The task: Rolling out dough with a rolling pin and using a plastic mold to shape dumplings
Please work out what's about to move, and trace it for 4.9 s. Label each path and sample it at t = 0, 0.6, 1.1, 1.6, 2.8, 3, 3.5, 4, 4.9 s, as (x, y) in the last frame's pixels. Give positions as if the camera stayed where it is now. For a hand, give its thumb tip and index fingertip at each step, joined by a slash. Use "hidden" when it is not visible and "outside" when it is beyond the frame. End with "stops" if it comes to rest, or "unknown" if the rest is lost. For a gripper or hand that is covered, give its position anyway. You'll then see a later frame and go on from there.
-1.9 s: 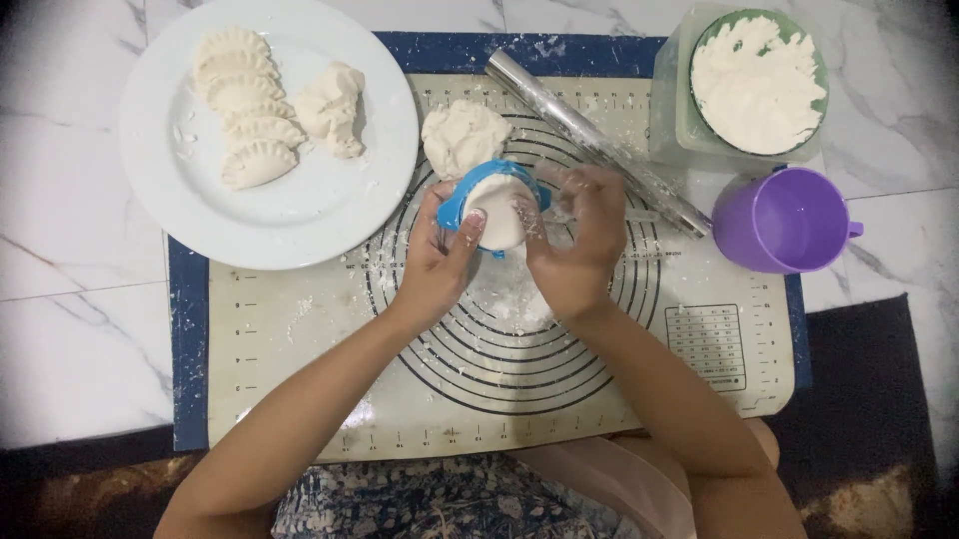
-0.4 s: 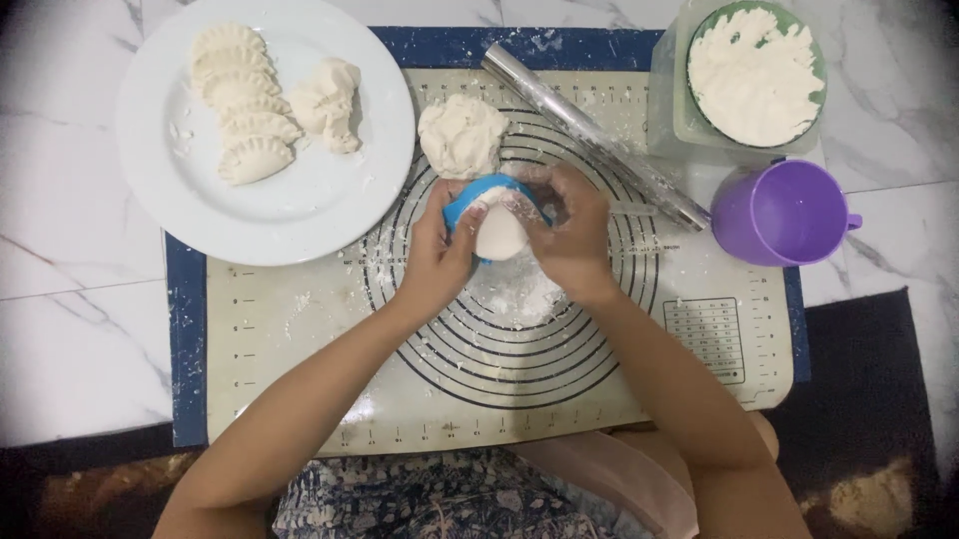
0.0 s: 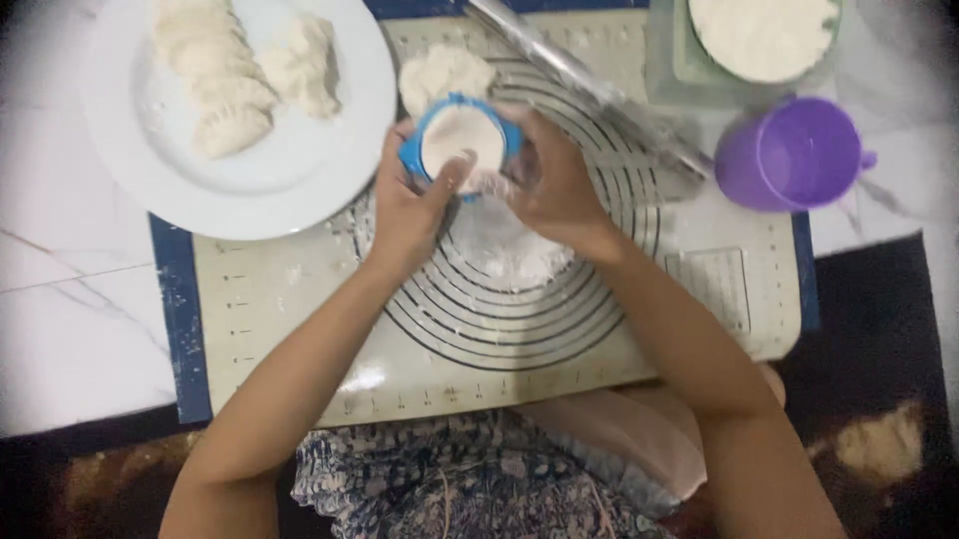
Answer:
blue plastic dumpling mold: (460, 147) (462, 145) (458, 141) (463, 151) (469, 155) (473, 154) (461, 153) (471, 168) (467, 161)
dumpling dough piece: (460, 145) (463, 145) (460, 141) (466, 150) (472, 165) (476, 164) (469, 161) (478, 175) (482, 162)
left hand: (465, 158)/(432, 127) (483, 189)/(446, 134) (470, 180)/(436, 134) (468, 183)/(447, 138) (422, 169)/(444, 138) (419, 151)/(468, 121) (389, 132)/(463, 118) (409, 161)/(430, 169) (455, 194)/(461, 135)
right hand: (469, 173)/(487, 103) (488, 155)/(495, 110) (487, 148)/(496, 104) (483, 176)/(497, 122) (468, 154)/(490, 114) (478, 144)/(493, 121) (466, 155)/(492, 102) (475, 160)/(495, 118) (475, 161)/(485, 118)

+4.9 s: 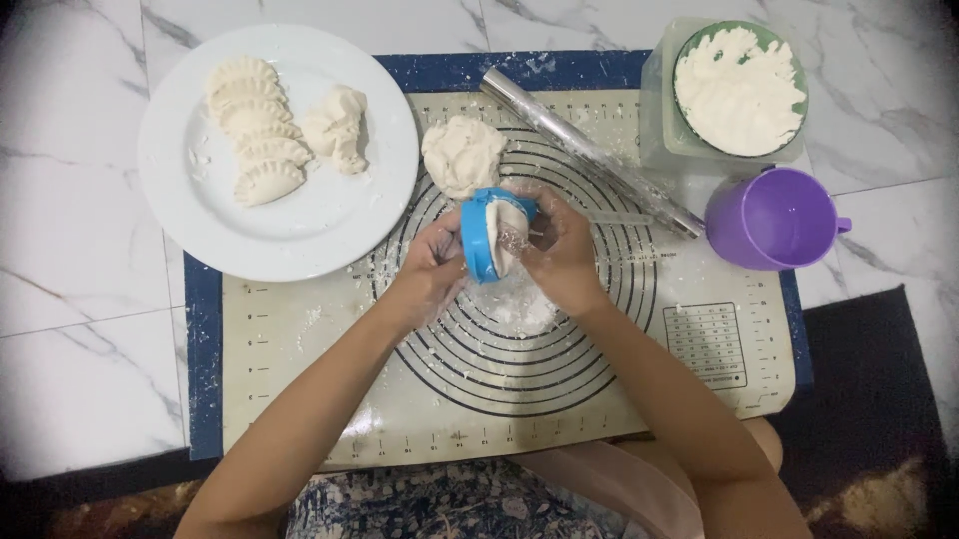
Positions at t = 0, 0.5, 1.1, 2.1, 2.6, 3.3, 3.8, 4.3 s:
blue plastic dumpling mold: (491, 232) (497, 231) (508, 243) (530, 270) (536, 274) (535, 275) (547, 254) (529, 262)
dumpling dough piece: (505, 234) (507, 223) (520, 243) (536, 269) (540, 272) (539, 272) (556, 245) (537, 253)
left hand: (481, 262)/(486, 209) (486, 244)/(492, 208) (513, 259)/(499, 240) (525, 282)/(504, 284) (535, 291)/(513, 287) (533, 289)/(517, 282) (528, 274)/(522, 260) (536, 283)/(518, 249)
right hand: (499, 233)/(508, 196) (549, 203)/(501, 183) (602, 223)/(509, 185) (591, 222)/(501, 231) (568, 214)/(521, 238) (577, 216)/(531, 238) (588, 188)/(555, 218) (536, 233)/(553, 199)

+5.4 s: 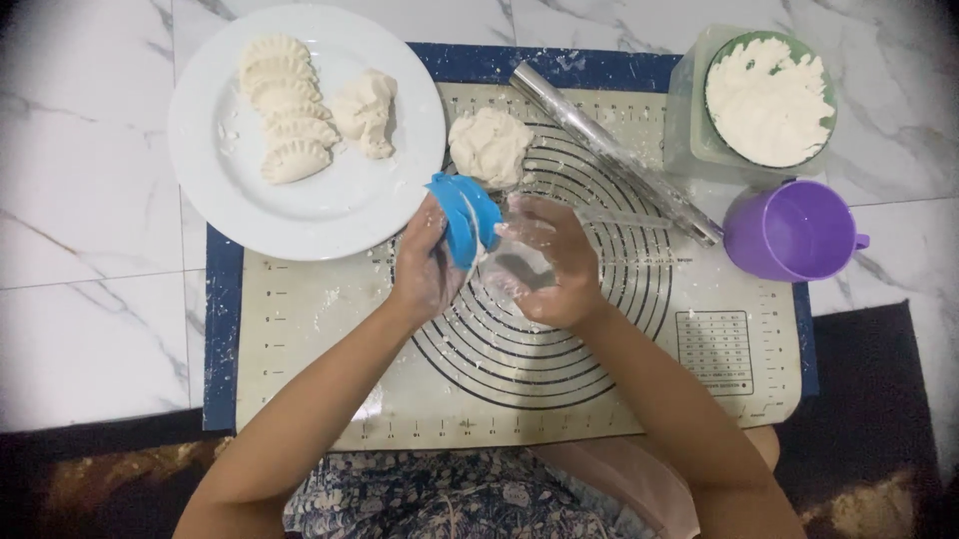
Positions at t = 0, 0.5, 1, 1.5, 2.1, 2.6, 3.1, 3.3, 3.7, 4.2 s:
blue plastic dumpling mold: (465, 217) (477, 218) (479, 219) (489, 233) (503, 233) (499, 229) (489, 221) (489, 218) (497, 221) (500, 222)
dumpling dough piece: (472, 220) (484, 217) (482, 219) (494, 238) (511, 232) (514, 233) (518, 208) stops
left hand: (442, 206)/(453, 201) (457, 207)/(468, 193) (481, 228)/(486, 193) (483, 249)/(479, 182) (497, 255)/(515, 187) (484, 242)/(506, 176) (471, 214)/(500, 185) (483, 221)/(492, 194) (493, 216)/(500, 207) (489, 216)/(499, 218)
right hand: (495, 253)/(501, 227) (504, 233)/(505, 220) (516, 286)/(514, 244) (514, 245)/(508, 246) (512, 256)/(532, 204) (510, 220)/(525, 194) (504, 226)/(530, 183) (501, 226)/(526, 187) (515, 231)/(522, 195) (517, 234)/(524, 196)

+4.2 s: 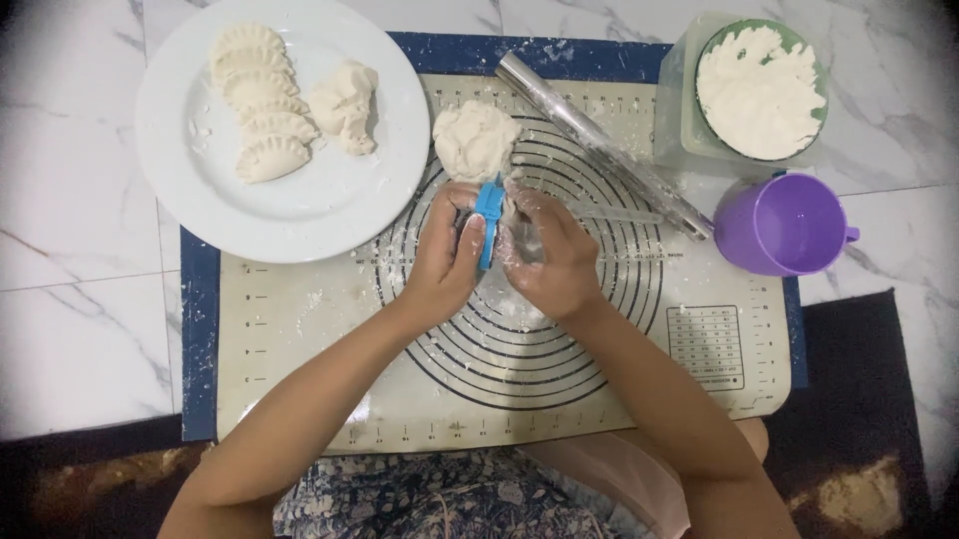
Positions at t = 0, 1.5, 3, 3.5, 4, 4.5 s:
blue plastic dumpling mold: (489, 220) (450, 215) (429, 217) (429, 217) (444, 236) (443, 209)
dumpling dough piece: (509, 211) (532, 195) (254, 179) (280, 182) stops
clear plastic knife: (602, 211) (602, 211) (515, 211) (519, 205) (508, 208) (529, 226)
left hand: (476, 215)/(487, 217) (420, 193)/(443, 167) (259, 167)/(250, 174) (429, 202)/(394, 184) (437, 229)/(418, 207) (454, 190)/(449, 176)
right hand: (507, 233)/(513, 194) (524, 203)/(545, 171) (546, 215)/(556, 183) (550, 212)/(559, 199) (540, 213)/(524, 179) (518, 214)/(537, 212)

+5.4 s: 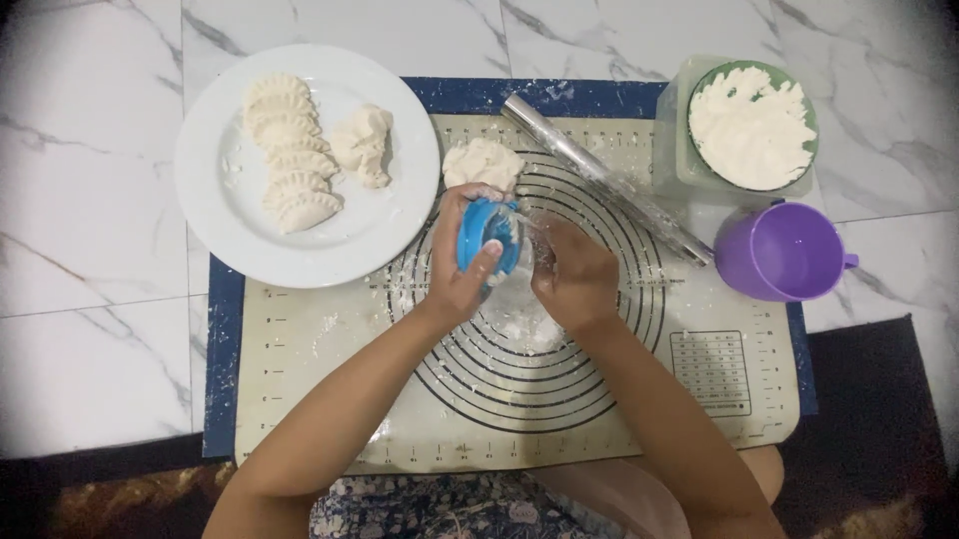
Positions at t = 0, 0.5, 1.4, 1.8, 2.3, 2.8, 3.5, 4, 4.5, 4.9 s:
blue plastic dumpling mold: (489, 238) (497, 248) (505, 261) (503, 265) (499, 277) (495, 289) (488, 239) (485, 233) stops
clear plastic knife: (527, 222) (527, 230) (536, 238) (530, 242) (526, 253) (523, 272) (521, 249) (492, 271) (495, 268) (495, 258)
left hand: (501, 241)/(490, 195) (467, 224)/(496, 198) (494, 223)/(518, 234) (505, 222)/(507, 241) (494, 244)/(515, 248) (499, 235)/(527, 255) (472, 202)/(501, 214) (465, 214)/(496, 220) (458, 218)/(486, 226) (450, 213)/(492, 204)
right hand: (543, 237)/(538, 225) (535, 244)/(540, 229) (545, 265)/(542, 245) (531, 272)/(542, 245) (528, 272)/(533, 255) (534, 284)/(519, 260) (536, 254)/(527, 249) (501, 276)/(499, 271) (505, 276)/(511, 274) (508, 265)/(500, 261)

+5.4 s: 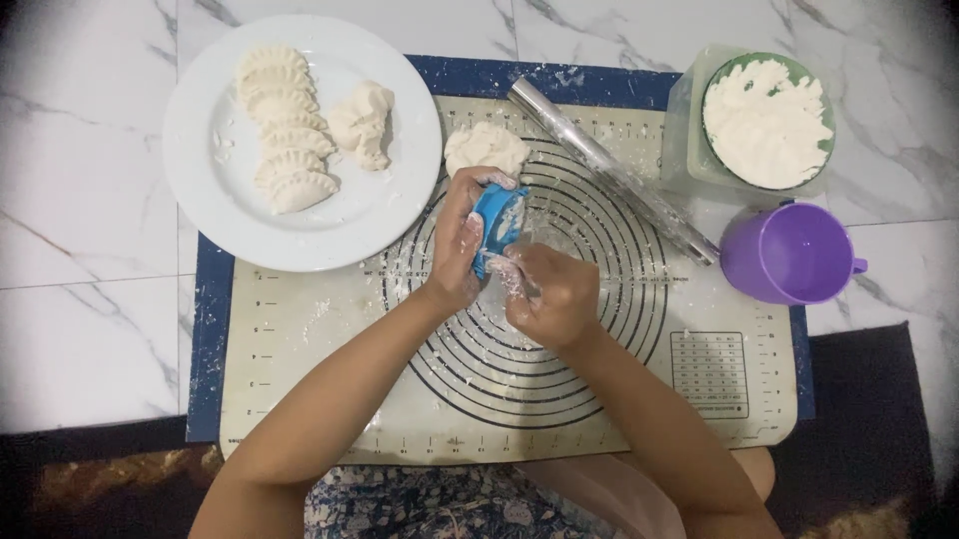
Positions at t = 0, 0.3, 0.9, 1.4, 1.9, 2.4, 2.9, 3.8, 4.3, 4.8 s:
blue plastic dumpling mold: (499, 226) (497, 226) (494, 228) (498, 233) (498, 231) (494, 234) (480, 217) (485, 222) (488, 229) (497, 236)
clear plastic knife: (502, 262) (505, 261) (509, 246) (505, 261) (512, 248) (507, 263) (535, 224) stops
left hand: (479, 215)/(514, 205) (469, 214)/(509, 191) (466, 223)/(495, 189) (480, 234)/(507, 217) (476, 233)/(494, 226) (487, 253)/(504, 205) (444, 206)/(471, 184) (449, 195)/(487, 166) (461, 203)/(500, 180) (482, 205)/(526, 190)
right hand: (508, 263)/(503, 255) (515, 263)/(510, 258) (517, 254)/(521, 252) (510, 266)/(514, 259) (520, 255)/(523, 247) (510, 264)/(510, 266) (535, 228)/(535, 218) (544, 224)/(532, 216) (541, 228)/(540, 223) (536, 221)/(540, 220)

